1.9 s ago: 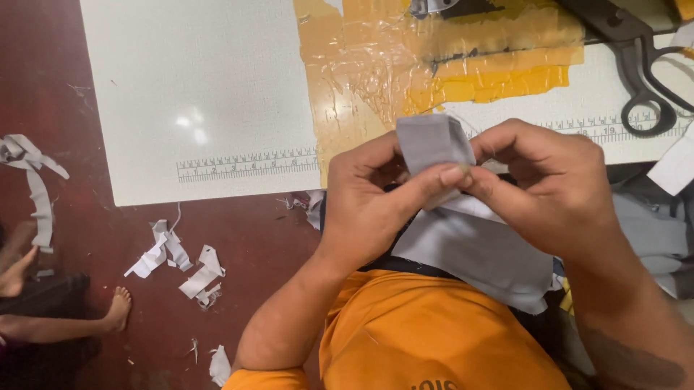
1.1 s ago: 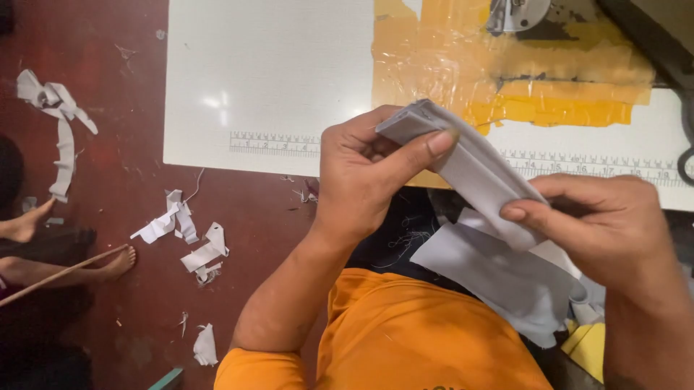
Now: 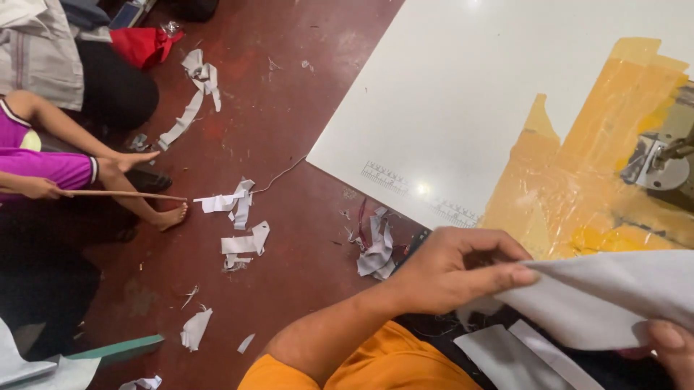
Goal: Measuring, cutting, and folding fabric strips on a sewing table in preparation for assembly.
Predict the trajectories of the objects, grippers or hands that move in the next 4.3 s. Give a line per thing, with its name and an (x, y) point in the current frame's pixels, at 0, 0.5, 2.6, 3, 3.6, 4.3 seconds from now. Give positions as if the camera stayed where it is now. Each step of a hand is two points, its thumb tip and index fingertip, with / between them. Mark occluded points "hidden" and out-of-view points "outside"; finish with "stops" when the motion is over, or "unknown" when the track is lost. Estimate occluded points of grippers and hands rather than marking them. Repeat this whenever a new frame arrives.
gray fabric strip with white edge: (613, 298) (578, 265) (575, 343) (502, 228) (478, 182) (486, 198)
yellow ruler: hidden hidden hidden hidden (582, 251) (548, 281)
left hand: (531, 279)/(533, 276) (564, 246)/(552, 251) (477, 350)/(498, 327) (474, 190)/(467, 176) (504, 184)/(502, 129) (507, 225)/(528, 171)
right hand: (649, 305)/(629, 319) (583, 311)/(629, 277) unknown

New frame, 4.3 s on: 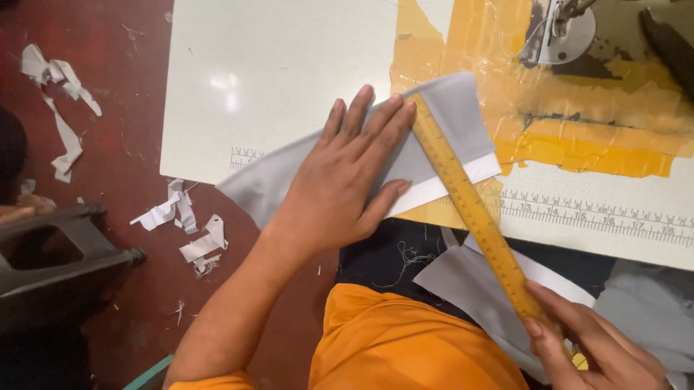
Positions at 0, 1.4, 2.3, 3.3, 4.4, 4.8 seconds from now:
gray fabric strip with white edge: (374, 157) (391, 143) (403, 147) (390, 143) (394, 143) (369, 143)
yellow ruler: (477, 214) (466, 216) (459, 214) (464, 212) (457, 210) (524, 176)
left hand: (409, 181)/(410, 107) (448, 191)/(413, 101) (449, 185)/(409, 100) (447, 186)/(405, 97) (447, 183)/(405, 97) (373, 99)/(356, 54)
right hand: (537, 315)/(528, 281) (523, 309)/(508, 272) (517, 300)/(516, 275) (514, 299)/(507, 269) (520, 289)/(514, 269) (563, 298)/(578, 269)

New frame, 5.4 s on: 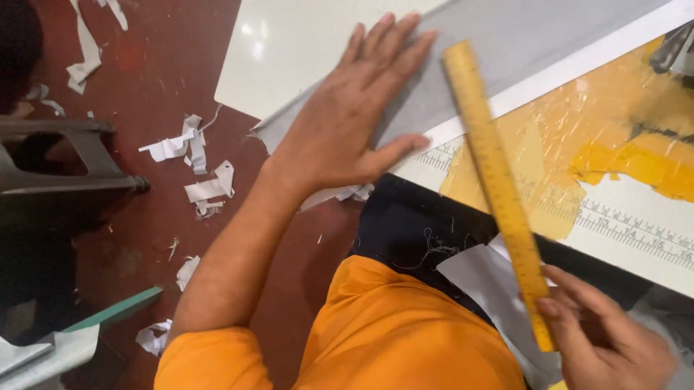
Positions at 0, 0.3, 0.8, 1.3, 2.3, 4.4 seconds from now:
gray fabric strip with white edge: (488, 70) (454, 69) (448, 70) (456, 69) (457, 62) (461, 78)
yellow ruler: (499, 195) (440, 198) (437, 188) (437, 168) (440, 167) (432, 190)
left hand: (435, 138)/(431, 34) (413, 142)/(370, 62) (434, 168)/(378, 67) (433, 154)/(385, 65) (437, 146)/(384, 52) (434, 176)/(386, 78)
right hand: (540, 292)/(547, 269) (484, 289)/(490, 264) (480, 282)/(490, 256) (575, 301)/(576, 274) (504, 301)/(515, 289) (550, 117)/(579, 99)

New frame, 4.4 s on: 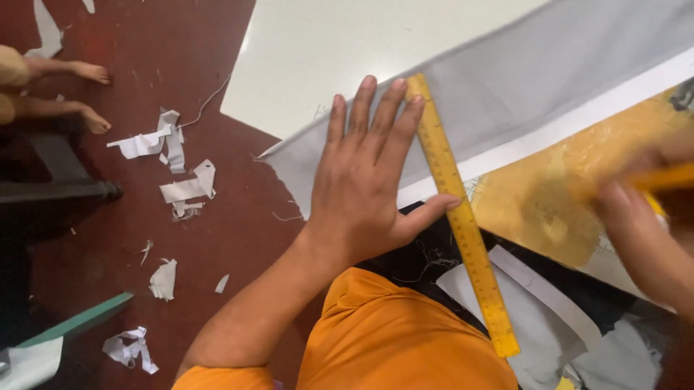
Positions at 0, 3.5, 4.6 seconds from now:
gray fabric strip with white edge: (499, 103) (450, 156) (459, 206)
black thread snips: hidden (572, 275) (453, 266)
left hand: (461, 199)/(420, 97) (331, 218)/(320, 189) (363, 272)/(385, 247)
right hand: (575, 143)/(605, 127) (545, 293)/(553, 260) (458, 294)/(460, 268)

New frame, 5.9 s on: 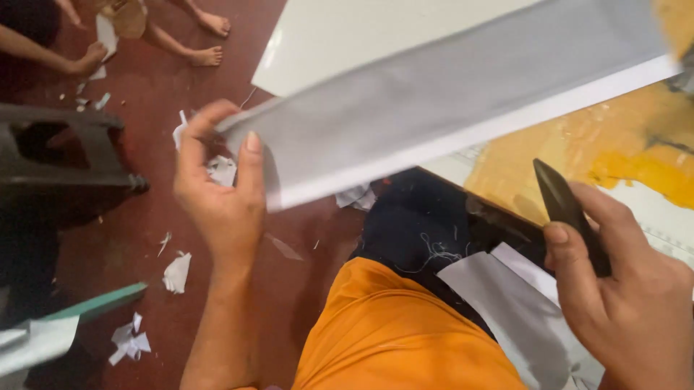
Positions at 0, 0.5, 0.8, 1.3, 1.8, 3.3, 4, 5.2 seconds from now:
gray fabric strip with white edge: (455, 103) (438, 102) (539, 192) (561, 241) (564, 246) (568, 243) (565, 245) (588, 247)
black thread snips: (566, 211) (615, 262) (634, 263) (566, 277) (557, 285) (557, 281) (621, 312) (555, 308)
left hand: (257, 137)/(240, 116) (545, 27)/(540, 28) (571, 168)/(575, 145) (556, 234)/(571, 197) (551, 239)/(581, 205) (555, 248)/(572, 210) (560, 230)/(560, 241) (552, 245)/(556, 271)
right hand: (559, 225)/(570, 188) (596, 270)/(595, 263) (623, 268)/(612, 242) (559, 285)/(568, 258) (552, 295)/(566, 270) (549, 289)/(553, 272) (584, 301)/(593, 266) (538, 313)/(538, 289)

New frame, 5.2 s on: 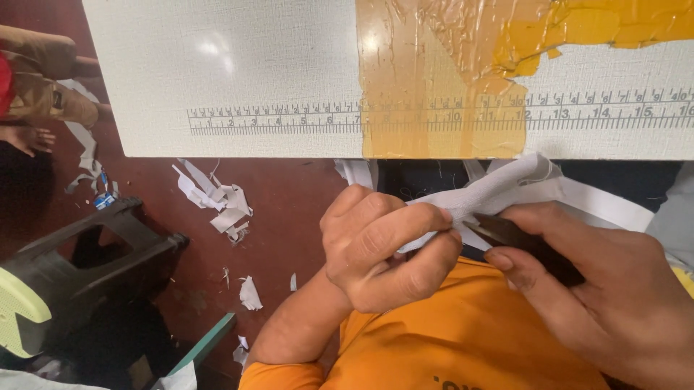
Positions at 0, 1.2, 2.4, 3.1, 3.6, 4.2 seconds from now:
gray fabric strip with white edge: (477, 197) (476, 196) (477, 199) (479, 202) (501, 230) (471, 217)
black thread snips: (520, 244) (518, 243) (522, 246) (554, 227) (588, 151) (636, 45)
left hand: (429, 215)/(452, 240) (434, 218)/(452, 244) (439, 224)/(453, 245) (436, 216)/(455, 235) (451, 221)/(462, 242) (484, 272)/(462, 242)
right hand: (501, 258)/(496, 228) (505, 263)/(498, 233) (506, 261)/(501, 237) (547, 237)/(523, 226) unknown

